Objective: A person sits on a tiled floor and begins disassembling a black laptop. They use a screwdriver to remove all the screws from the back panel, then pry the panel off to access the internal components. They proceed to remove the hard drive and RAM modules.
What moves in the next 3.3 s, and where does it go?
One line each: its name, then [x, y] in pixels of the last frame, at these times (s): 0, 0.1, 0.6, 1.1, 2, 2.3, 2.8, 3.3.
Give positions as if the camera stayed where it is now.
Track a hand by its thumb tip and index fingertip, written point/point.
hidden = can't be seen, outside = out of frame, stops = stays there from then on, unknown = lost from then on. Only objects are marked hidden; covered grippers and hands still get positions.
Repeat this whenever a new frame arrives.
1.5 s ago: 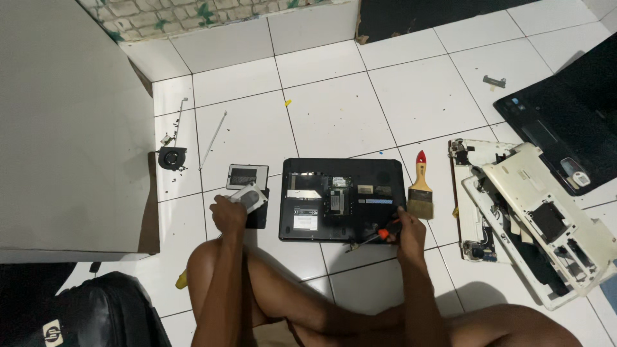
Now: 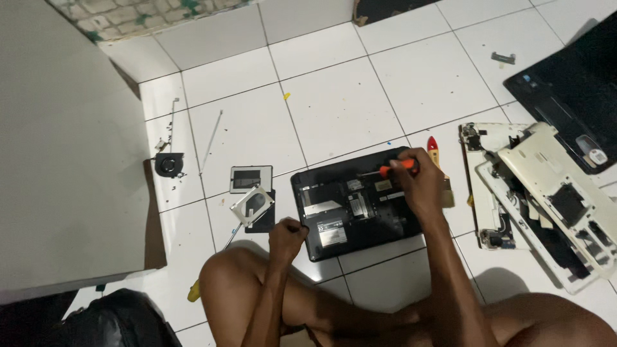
orange-handled screwdriver: [389, 169] [389, 168] [398, 187] [383, 190] hidden hidden [412, 184] [436, 197]
right hand: [391, 163]/[399, 158] [392, 163]/[399, 157] [399, 181]/[407, 177] [383, 187]/[388, 181] [348, 198]/[350, 197] [344, 194]/[352, 188] [415, 195]/[418, 172] [444, 202]/[441, 183]

